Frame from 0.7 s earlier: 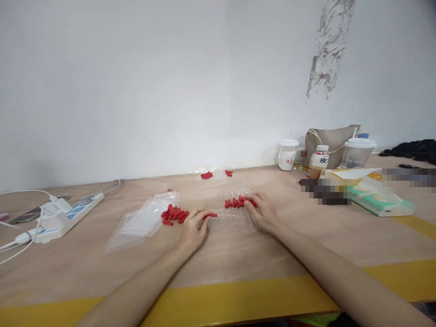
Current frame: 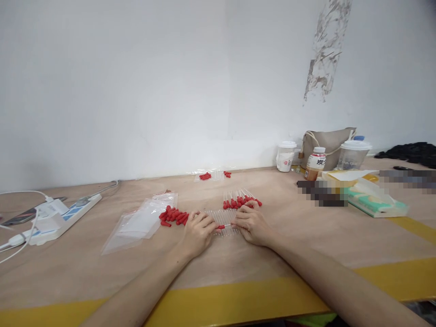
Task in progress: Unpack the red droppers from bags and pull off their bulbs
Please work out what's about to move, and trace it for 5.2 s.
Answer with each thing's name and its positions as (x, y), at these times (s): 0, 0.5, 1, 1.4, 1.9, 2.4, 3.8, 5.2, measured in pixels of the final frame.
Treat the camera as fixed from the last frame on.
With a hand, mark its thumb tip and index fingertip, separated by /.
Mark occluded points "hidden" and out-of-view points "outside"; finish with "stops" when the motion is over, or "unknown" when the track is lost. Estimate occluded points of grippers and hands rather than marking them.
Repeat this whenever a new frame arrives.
red dropper bulb: (220, 227) (169, 195) (169, 201) (175, 202) hidden hidden hidden hidden
clear glass dropper tube: (231, 226) (245, 205) (243, 214) (242, 219) hidden hidden hidden hidden
red dropper bulb: hidden hidden hidden hidden hidden (226, 203) (218, 223) (169, 207)
clear glass dropper tube: hidden hidden hidden hidden hidden hidden (229, 223) (240, 222)
left hand: (220, 228)/(221, 228) (167, 199)/(169, 193) (170, 205)/(166, 203) (176, 204)/(173, 205) (171, 199)/(172, 203) (228, 206)/(223, 203) (217, 227)/(219, 222) (177, 205)/(175, 203)
right hand: (232, 224)/(231, 227) (249, 205)/(245, 207) (241, 217)/(240, 217) (240, 213)/(241, 213) (244, 206)/(246, 213) (250, 203)/(251, 211) (231, 224)/(225, 222) (236, 223)/(237, 217)

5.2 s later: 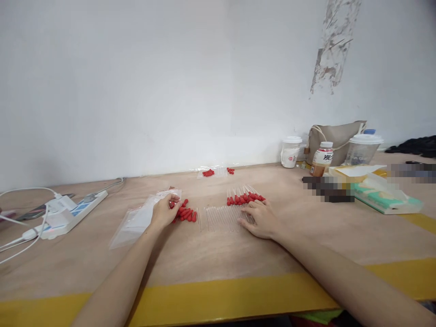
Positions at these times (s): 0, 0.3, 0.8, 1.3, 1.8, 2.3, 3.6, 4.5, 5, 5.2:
red dropper bulb: hidden hidden (219, 197) (220, 194) (215, 215) (220, 223) (176, 197) hidden hidden hidden
clear glass dropper tube: hidden hidden hidden (223, 191) (228, 212) (230, 223) (247, 211) hidden hidden hidden
left hand: (181, 201)/(179, 199) (172, 193)/(172, 194) (223, 199)/(218, 201) (222, 197)/(218, 202) (210, 218)/(209, 218) (220, 224)/(220, 225) (175, 201)/(173, 199) (174, 198)/(175, 202) (211, 196)/(209, 194) (233, 201)/(225, 203)
right hand: (240, 220)/(241, 213) (245, 206)/(247, 211) (264, 189)/(260, 200) (258, 194)/(257, 201) (234, 220)/(229, 206) (233, 223)/(231, 223) (249, 211)/(246, 212) (247, 203)/(249, 209) (252, 199)/(251, 203) (252, 200)/(251, 203)

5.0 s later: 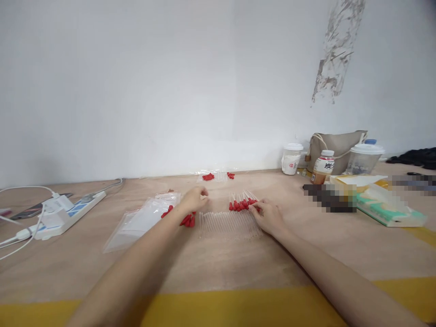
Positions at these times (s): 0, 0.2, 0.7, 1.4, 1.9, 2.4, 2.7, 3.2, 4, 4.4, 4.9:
red dropper bulb: hidden (231, 204) (221, 202) (216, 230) (188, 213) (178, 203) (172, 208) hidden hidden hidden hidden
clear glass dropper tube: hidden hidden (225, 193) (228, 230) (245, 209) (242, 218) (241, 222) hidden hidden hidden hidden
red dropper bulb: hidden hidden hidden hidden hidden hidden hidden (221, 205) (215, 214) (219, 224) (221, 229)
clear glass dropper tube: hidden hidden hidden hidden hidden hidden hidden hidden (229, 214) (230, 225) (230, 229)
left hand: (210, 200)/(209, 199) (233, 207)/(225, 209) (220, 206)/(217, 209) (218, 233)/(220, 227) (189, 216)/(194, 215) (178, 205)/(176, 201) (180, 205)/(179, 207) (227, 209)/(224, 209) (212, 217)/(213, 216) (217, 228)/(219, 224) (223, 230)/(221, 230)
right hand: (252, 206)/(251, 209) (253, 206)/(252, 210) (249, 209)/(247, 200) (233, 229)/(230, 230) (250, 212)/(247, 214) (243, 220)/(240, 220) (234, 234)/(236, 219) (253, 204)/(253, 208) (242, 217)/(239, 204) (233, 226)/(228, 225) (236, 227)/(233, 230)

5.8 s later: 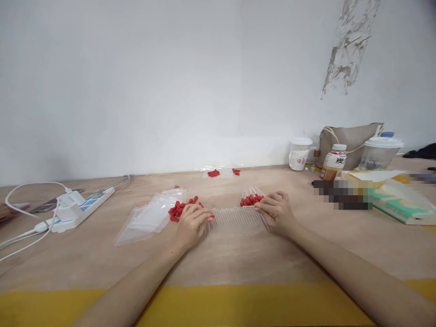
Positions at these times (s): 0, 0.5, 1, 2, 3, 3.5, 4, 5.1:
red dropper bulb: (211, 216) (183, 195) (180, 202) hidden hidden hidden hidden hidden
clear glass dropper tube: (258, 210) (248, 209) (248, 218) hidden hidden hidden hidden hidden
red dropper bulb: hidden hidden hidden (267, 196) (268, 198) (243, 205) (236, 219) (274, 204)
clear glass dropper tube: hidden hidden hidden hidden hidden (230, 206) (227, 219) (211, 205)
left hand: (214, 217)/(217, 218) (182, 197)/(184, 191) (188, 197)/(187, 201) (222, 233)/(223, 213) (216, 224)/(221, 215) (219, 217)/(221, 202) (224, 219)/(224, 220) (205, 213)/(213, 206)
right hand: (256, 210)/(252, 213) (253, 211)/(250, 212) (239, 227)/(242, 216) (260, 196)/(262, 196) (264, 198)/(265, 197) (249, 205)/(247, 205) (237, 220)/(235, 218) (274, 209)/(271, 206)

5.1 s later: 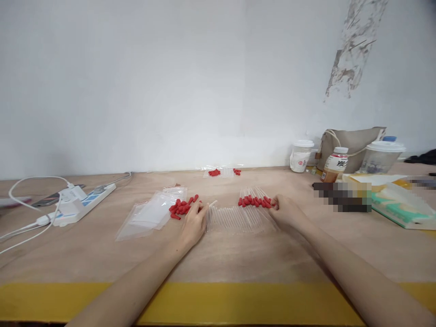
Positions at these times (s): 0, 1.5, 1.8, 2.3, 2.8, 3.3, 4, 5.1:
red dropper bulb: hidden (273, 195) (245, 206) (237, 219) (237, 220) (273, 202) hidden hidden
clear glass dropper tube: hidden (268, 189) (231, 206) (227, 219) (227, 220) (207, 200) (206, 213) hidden
left hand: (205, 212)/(212, 206) (216, 229)/(218, 214) (218, 220)/(224, 207) (224, 218)/(225, 219) (220, 217)/(221, 220) (202, 208)/(208, 202) (210, 213)/(209, 215) (222, 218)/(223, 215)
right hand: (273, 210)/(271, 207) (275, 197)/(276, 200) (251, 207)/(250, 208) (236, 220)/(235, 217) (241, 218)/(240, 221) (271, 204)/(269, 202) (276, 199)/(277, 202) (241, 215)/(240, 216)

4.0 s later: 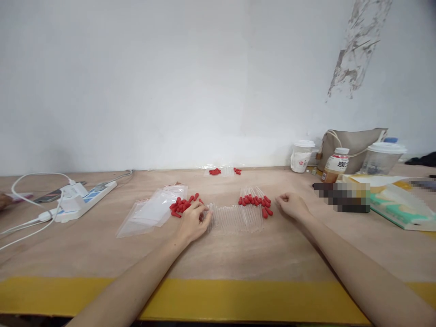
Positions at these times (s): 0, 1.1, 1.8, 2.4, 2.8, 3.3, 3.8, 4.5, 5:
red dropper bulb: hidden (237, 214) (233, 217) (234, 217) (262, 191) (274, 200) hidden hidden hidden
clear glass dropper tube: hidden (226, 216) (225, 217) (226, 217) (215, 200) (212, 212) (213, 218) hidden hidden
glass dropper with red bulb: hidden hidden hidden hidden hidden hidden hidden (269, 196) (235, 211)
left hand: (210, 211)/(210, 213) (222, 216)/(223, 214) (220, 217)/(222, 219) (216, 215)/(221, 218) (206, 204)/(211, 202) (212, 209)/(218, 210) (220, 226)/(222, 221) (216, 223)/(220, 216) (224, 212)/(229, 206)
right hand: (276, 198)/(277, 202) (241, 214)/(240, 214) (242, 216)/(237, 218) (244, 215)/(241, 218) (266, 193)/(260, 192) (270, 201)/(274, 202) (268, 198)/(271, 204) (267, 194)/(270, 204) (243, 210)/(247, 212)

